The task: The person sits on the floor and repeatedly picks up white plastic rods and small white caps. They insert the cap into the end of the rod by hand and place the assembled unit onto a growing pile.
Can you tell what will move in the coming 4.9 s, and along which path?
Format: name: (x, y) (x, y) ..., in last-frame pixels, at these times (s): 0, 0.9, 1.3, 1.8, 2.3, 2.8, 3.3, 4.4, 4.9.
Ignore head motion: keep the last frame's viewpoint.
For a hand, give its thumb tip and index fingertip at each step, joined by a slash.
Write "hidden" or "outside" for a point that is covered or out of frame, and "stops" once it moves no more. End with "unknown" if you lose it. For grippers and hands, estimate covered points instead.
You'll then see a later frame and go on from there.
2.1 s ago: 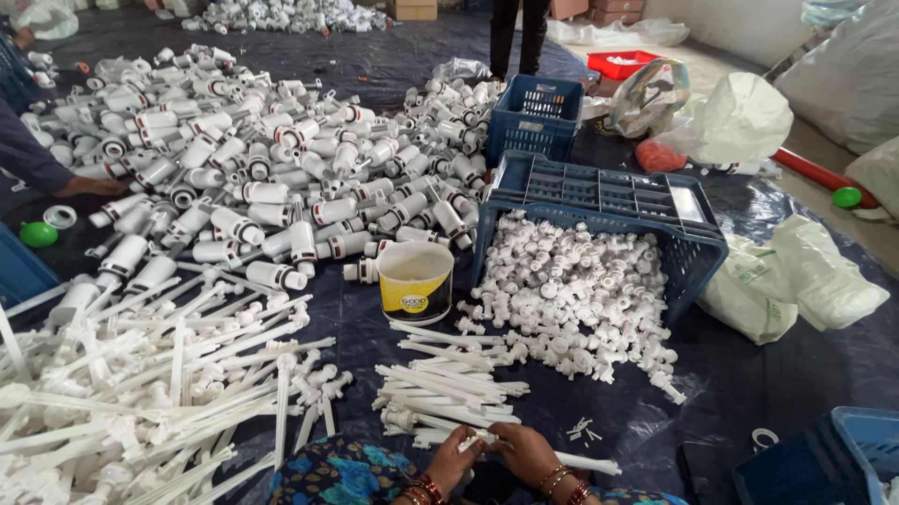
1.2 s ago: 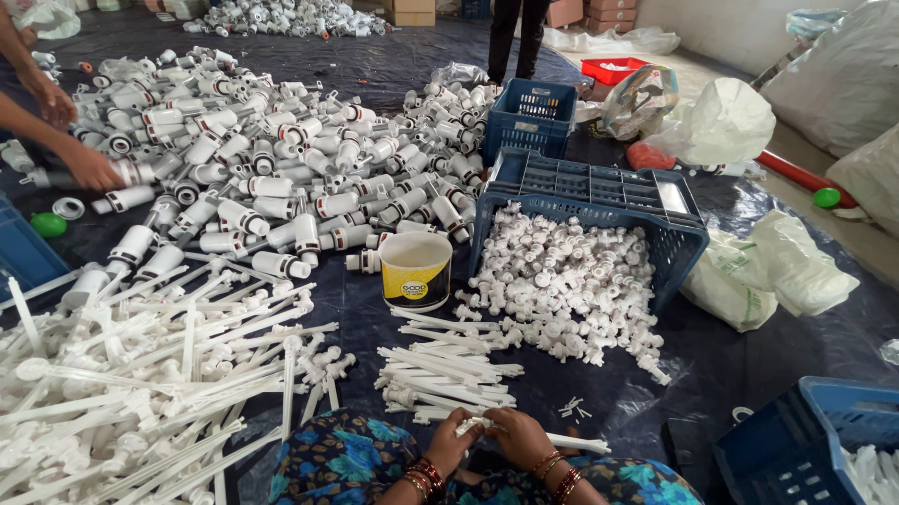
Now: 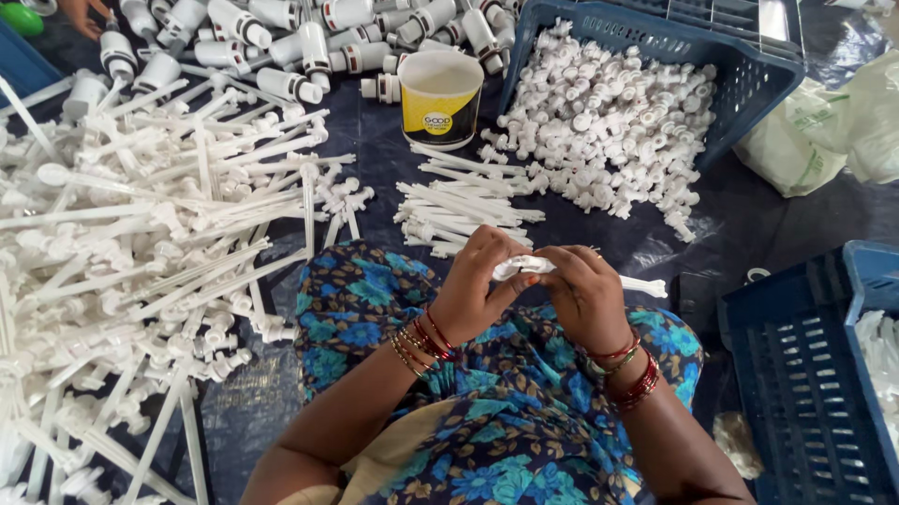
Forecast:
white plastic rod: (597, 278) (585, 262) (585, 236) (566, 228) (551, 245) (556, 249) (556, 245) (519, 209) (519, 206)
small white cap: (511, 267) (487, 273) (493, 253) (493, 243) (479, 252) (481, 253) (486, 255) (472, 271) (478, 270)
left hand: (535, 275)/(530, 250) (502, 274)/(491, 262) (503, 256)/(492, 250) (491, 245)/(491, 246) (478, 256)/(482, 251) (481, 255)/(482, 254) (491, 258)/(489, 253) (464, 247)/(469, 249) (467, 249)/(471, 245)
right hand: (544, 274)/(539, 254) (522, 272)/(509, 253) (517, 255)/(506, 237) (511, 242)/(504, 231) (499, 252)/(494, 243) (501, 253)/(495, 242) (504, 255)/(498, 245) (572, 269)/(579, 257) (586, 239)/(593, 238)

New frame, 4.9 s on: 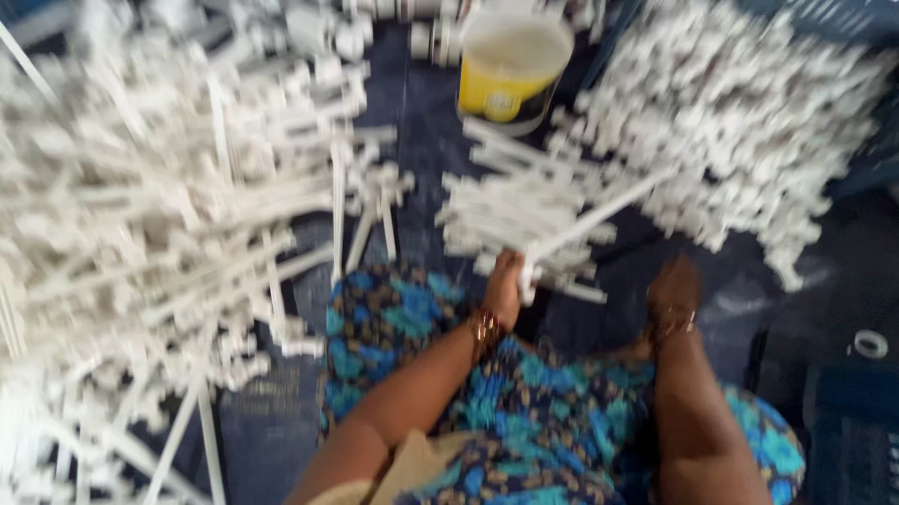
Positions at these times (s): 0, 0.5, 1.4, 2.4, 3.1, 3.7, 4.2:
white plastic rod: (597, 213) (577, 230) (619, 228) (616, 230) (608, 267) hidden hidden
tiny white pin: hidden hidden (678, 272) (545, 283) hidden hidden hidden
left hand: (520, 254)/(526, 248) (517, 263)/(525, 267) (529, 274)/(535, 276) (534, 270)/(540, 280) (546, 289)/(549, 288) (558, 299)/(543, 282) (557, 285)/(543, 272)
right hand: (668, 257)/(676, 256) (683, 293)/(676, 289) (690, 262)/(689, 261) (545, 287)/(551, 289) (548, 301)/(556, 292) (558, 305)/(557, 279) (556, 287)/(556, 270)

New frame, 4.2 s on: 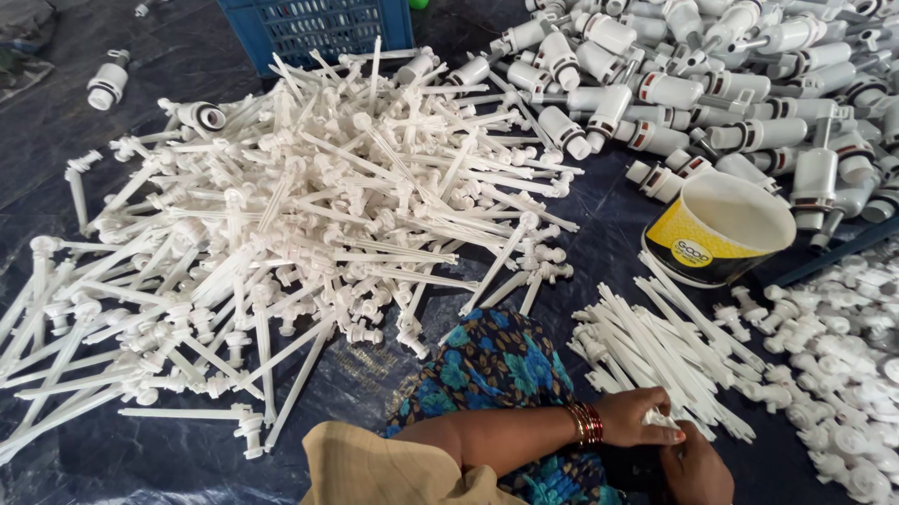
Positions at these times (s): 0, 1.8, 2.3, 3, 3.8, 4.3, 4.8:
white plastic rod: hidden (616, 281) (486, 252) stops
small white cap: (660, 421) (584, 309) (539, 317) stops
white plastic rod: hidden hidden hidden (807, 489) (696, 426) hidden hidden
small white cap: hidden hidden hidden outside (648, 416) (643, 410) (673, 421)
left hand: (676, 439)/(662, 417) (601, 324)/(591, 308) (618, 347)/(598, 319) (636, 370)/(634, 364) (665, 384)/(672, 402) (679, 383)/(658, 377) (687, 417)/(692, 418)
right hand: (665, 440)/(674, 424) (760, 457)/(800, 465) (708, 439)/(724, 423) (867, 440)/(889, 437) (683, 430)/(706, 416) (733, 425)/(757, 414) (698, 420)/(717, 398)

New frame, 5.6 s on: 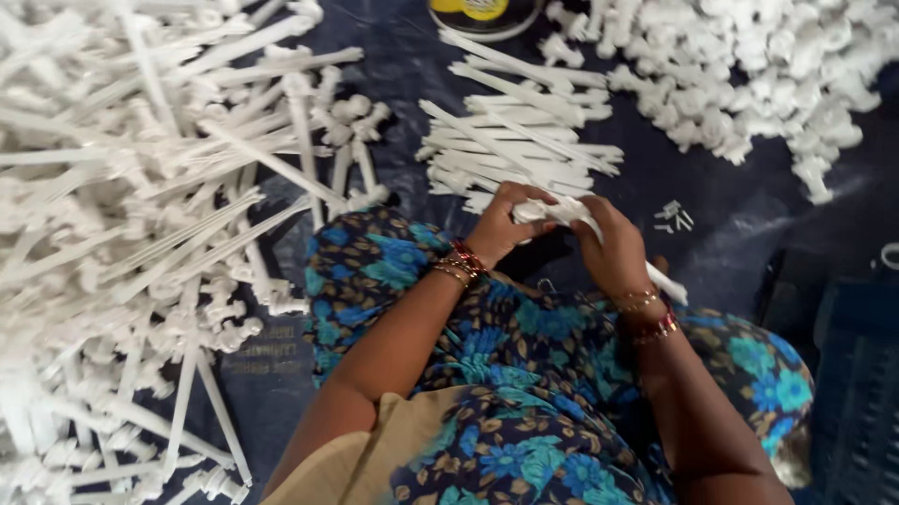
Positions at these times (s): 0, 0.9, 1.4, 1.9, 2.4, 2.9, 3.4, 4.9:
white plastic rod: (628, 255) (626, 245) (639, 241) (646, 241) (619, 250) (625, 247) (637, 240) (601, 161)
small white cap: (534, 212) (538, 220) (543, 225) (546, 229) (541, 222) (542, 226) (543, 227) (513, 214)
left hand: (552, 227)/(549, 203) (554, 226)/(552, 210) (554, 232)/(548, 216) (550, 238)/(548, 219) (557, 226)/(548, 216) (552, 232)/(545, 220) (552, 235)/(545, 219) (515, 195)/(514, 203)
right hand: (576, 222)/(583, 200) (565, 230)/(561, 207) (572, 232)/(563, 212) (571, 236)/(563, 217) (564, 230)/(563, 207) (564, 235)/(560, 213) (568, 234)/(561, 215) (720, 176)/(721, 176)

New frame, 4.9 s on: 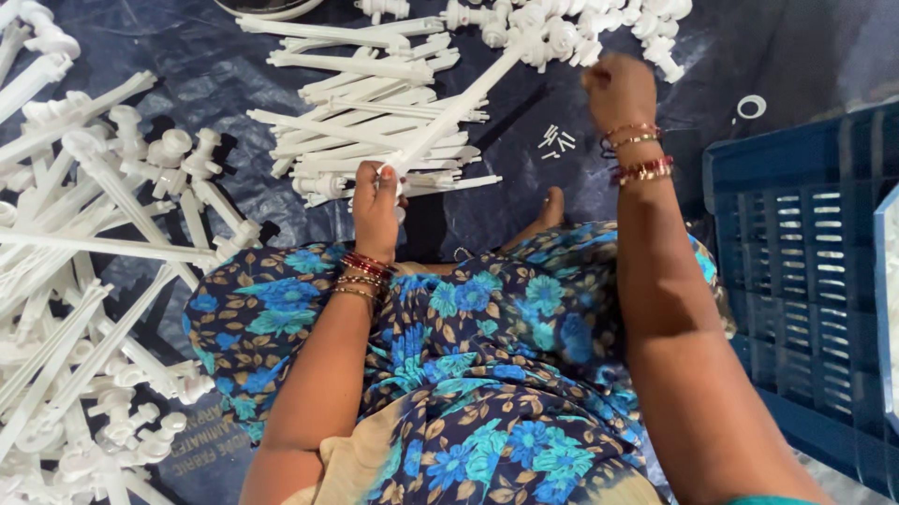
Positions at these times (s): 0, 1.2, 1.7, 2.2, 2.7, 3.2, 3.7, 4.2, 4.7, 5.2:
white plastic rod: (461, 107) (496, 90) (488, 88) (497, 94) (473, 98) (449, 93) (453, 102) (514, 170) (520, 179) (515, 179)
small white cap: (395, 192) (417, 211) (414, 208) (415, 208) (402, 190) (404, 189) (409, 189) (414, 198) stops
tiny white pin: hidden (460, 136) (461, 142) (416, 184) (414, 185) (418, 193) (422, 201) (427, 210) hidden hidden
left hand: (388, 172)/(393, 179) (400, 177)/(411, 180) (401, 177)/(409, 181) (400, 182)/(409, 183) (408, 186)/(406, 169) (411, 191)/(402, 166) (411, 190)/(406, 172) (419, 194)/(422, 188) (431, 220)/(421, 182) (451, 237)/(415, 184)
right hand: (581, 82)/(582, 81) (465, 135)/(468, 133) (465, 144)/(467, 143) (416, 185)/(421, 180) (420, 186)/(428, 190) (423, 185)/(426, 188) (426, 184)/(425, 188) (417, 231)/(419, 178) (425, 217)/(431, 186) (428, 223)/(431, 183)

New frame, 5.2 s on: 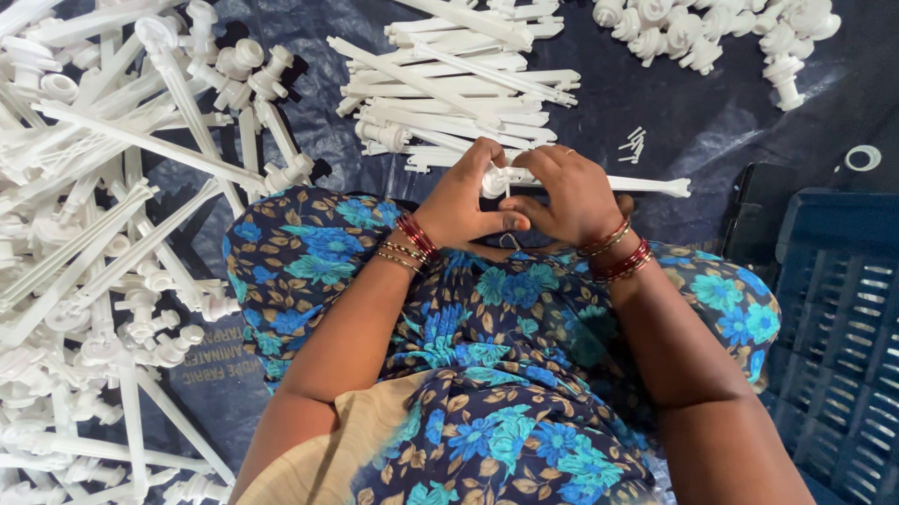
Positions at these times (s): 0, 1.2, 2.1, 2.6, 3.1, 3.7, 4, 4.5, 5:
white plastic rod: (604, 182) (616, 182) (147, 257) stops
white plastic rod: hidden hidden (482, 150) (701, 72) (727, 92) (644, 212) (636, 207) (618, 188) (605, 188)
small white cap: hidden hidden hidden outside (602, 76) (490, 168) (496, 173) (505, 175) (506, 176)
left hand: (526, 225)/(502, 162) (507, 206)/(514, 168) (433, 111)/(349, 77) (445, 128)/(412, 95) (492, 147)/(467, 101) (505, 162)/(509, 136) (516, 184)/(514, 153) (523, 190)/(518, 159) (522, 184)/(521, 158)
right hand: (505, 205)/(519, 165) (523, 203)/(525, 173) (524, 161)/(526, 139) outside (619, 94)/(602, 55) (565, 194)/(564, 163) (548, 185)/(555, 147) (536, 186)/(532, 162) (535, 182)/(528, 157)

